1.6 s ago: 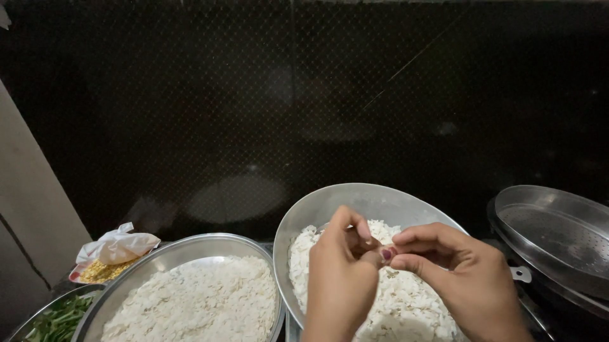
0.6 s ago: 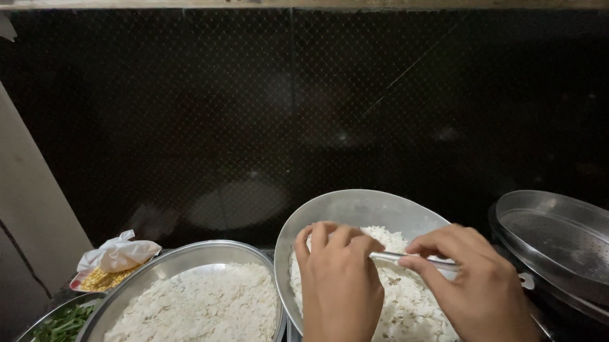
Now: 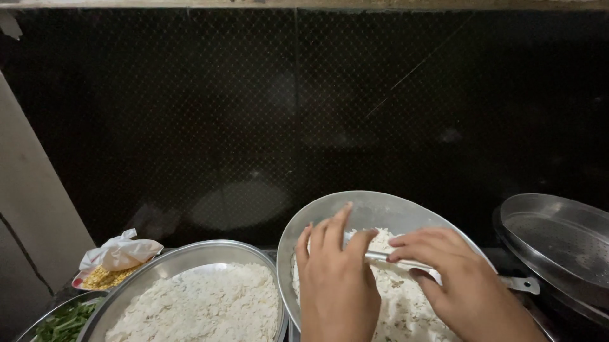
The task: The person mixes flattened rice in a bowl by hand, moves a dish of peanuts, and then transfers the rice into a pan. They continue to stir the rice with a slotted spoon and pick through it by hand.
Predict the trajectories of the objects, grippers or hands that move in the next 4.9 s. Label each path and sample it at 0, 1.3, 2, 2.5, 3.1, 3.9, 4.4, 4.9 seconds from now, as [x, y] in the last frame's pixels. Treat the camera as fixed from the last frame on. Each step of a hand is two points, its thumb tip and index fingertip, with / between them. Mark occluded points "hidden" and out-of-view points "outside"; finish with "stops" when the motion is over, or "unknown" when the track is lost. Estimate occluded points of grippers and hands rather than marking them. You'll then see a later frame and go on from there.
metal slotted spoon: [424, 265] [420, 251] [477, 232] [460, 247] [506, 256] [468, 239] [423, 176] [418, 249]
left hand: [360, 256]/[367, 235] [333, 204]/[307, 189] [325, 197]/[312, 191] [325, 198]/[314, 196] [329, 197]/[322, 195] [310, 200]/[316, 206] [302, 203]/[320, 210] [309, 202]/[325, 205]
right hand: [411, 274]/[399, 261] [428, 250]/[428, 263] [497, 232]/[468, 229] [471, 246]/[471, 261] [521, 274]/[492, 269] [490, 241]/[474, 241] [446, 168]/[405, 175] [423, 248]/[412, 251]

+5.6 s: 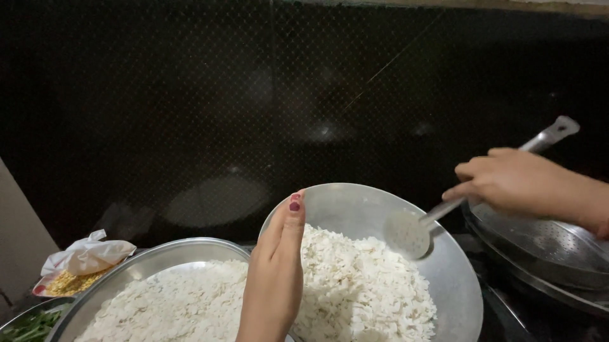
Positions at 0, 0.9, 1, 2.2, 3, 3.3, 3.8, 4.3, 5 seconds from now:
metal slotted spoon: [462, 198] [413, 217] [403, 228] [431, 203] [410, 256] [427, 210] [442, 179] [407, 249] [429, 219]
right hand: [479, 194]/[446, 195] [440, 223]/[409, 215] [440, 230]/[396, 224] [463, 214]/[413, 201] [420, 257]/[408, 259] [439, 212]/[434, 214] [465, 182]/[429, 174] [401, 260]/[390, 253] [439, 222]/[436, 218]

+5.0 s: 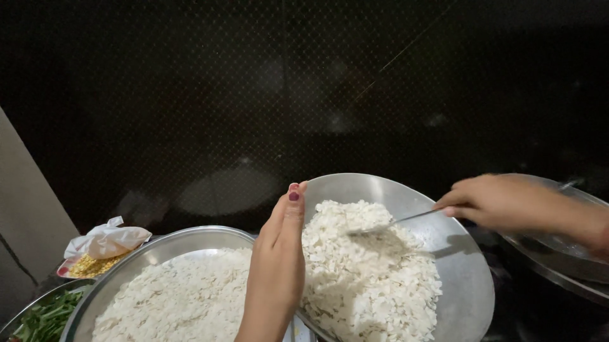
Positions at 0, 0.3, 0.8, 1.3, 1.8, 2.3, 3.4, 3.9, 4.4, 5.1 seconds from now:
metal slotted spoon: [438, 210] [489, 183] [424, 240] [408, 237] [433, 261] [459, 200] [437, 206] [457, 165] [412, 243] [489, 199]
left hand: [292, 192]/[304, 194] [302, 185]/[309, 195] [300, 185]/[309, 193] [282, 189]/[292, 182] [281, 191]/[291, 184] [285, 190]/[296, 185] [283, 186]/[296, 187] [284, 190]/[296, 191] [270, 188]/[284, 190] [279, 189]/[292, 192]
right hand: [448, 212]/[446, 209] [514, 182]/[488, 175] [428, 241]/[425, 246] [439, 236]/[396, 227] [470, 265]/[433, 264] [479, 217]/[431, 200] [455, 214]/[439, 208] [479, 165]/[437, 157] [416, 247]/[404, 247] [521, 202]/[493, 191]

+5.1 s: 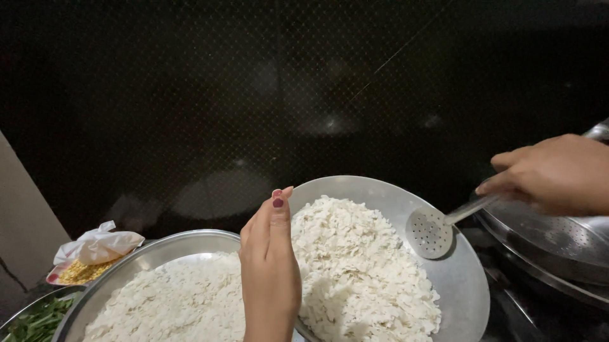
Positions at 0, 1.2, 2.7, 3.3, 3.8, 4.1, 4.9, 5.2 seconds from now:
metal slotted spoon: [485, 200] [436, 298] [438, 231] [472, 177] [379, 202] [450, 172] [464, 194] [466, 245]
right hand: [517, 203]/[490, 192] [483, 303]/[440, 302] [448, 236]/[437, 237] [498, 189]/[472, 174] [395, 205]/[379, 201] [476, 176]/[450, 173] [477, 204]/[464, 193] [477, 252]/[466, 242]

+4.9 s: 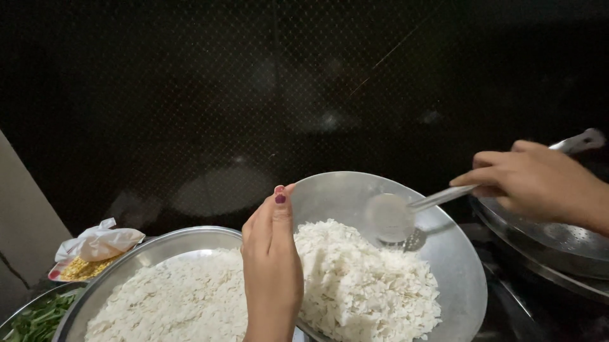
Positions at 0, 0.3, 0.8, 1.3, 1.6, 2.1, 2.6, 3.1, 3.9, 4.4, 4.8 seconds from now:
metal slotted spoon: [462, 190] [464, 241] [457, 219] [496, 239] [427, 280] [451, 214] [425, 212] [390, 218] [393, 232] [382, 234] [382, 234]
left hand: [279, 189]/[292, 192] [280, 191]/[291, 192] [280, 190]/[293, 193] [281, 191]/[294, 194] [277, 192]/[290, 196] [277, 192]/[288, 196] [273, 191]/[289, 195] [278, 198]/[294, 200] [325, 214]/[328, 219] [374, 249]/[380, 260] [370, 249]/[374, 257]
right hand: [474, 199]/[462, 188] [475, 247]/[464, 238] [479, 216]/[484, 229] [532, 236]/[500, 229] [437, 284]/[425, 287] [475, 220]/[464, 223] [438, 227]/[426, 217] [395, 228]/[385, 216] [381, 247]/[381, 244] [384, 262]/[383, 254] [378, 259]/[377, 251]

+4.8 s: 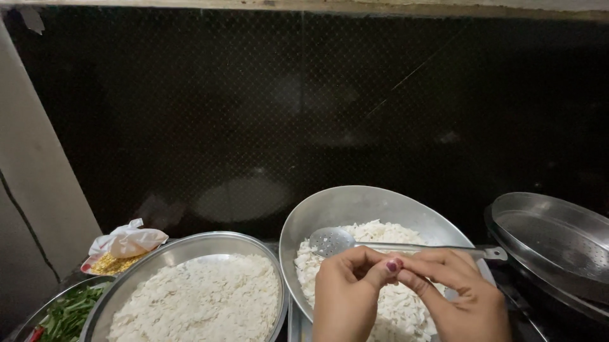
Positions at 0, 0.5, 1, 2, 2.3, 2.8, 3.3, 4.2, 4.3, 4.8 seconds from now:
left hand: [393, 260]/[396, 268] [401, 259]/[406, 270] [397, 261]/[392, 258] [401, 265]/[401, 263] [399, 264]/[402, 260] [404, 262]/[411, 270] [407, 271]/[407, 276] [415, 273]/[424, 288] [411, 271]/[420, 283] [410, 263]/[405, 278]
right hand: [399, 271]/[398, 263] [406, 268]/[408, 267] [409, 273]/[405, 262] [407, 273]/[399, 261] [408, 275]/[404, 263] [419, 280]/[410, 267] [421, 285]/[415, 275] [427, 283]/[423, 279] [426, 281]/[421, 276] [418, 276]/[418, 273]

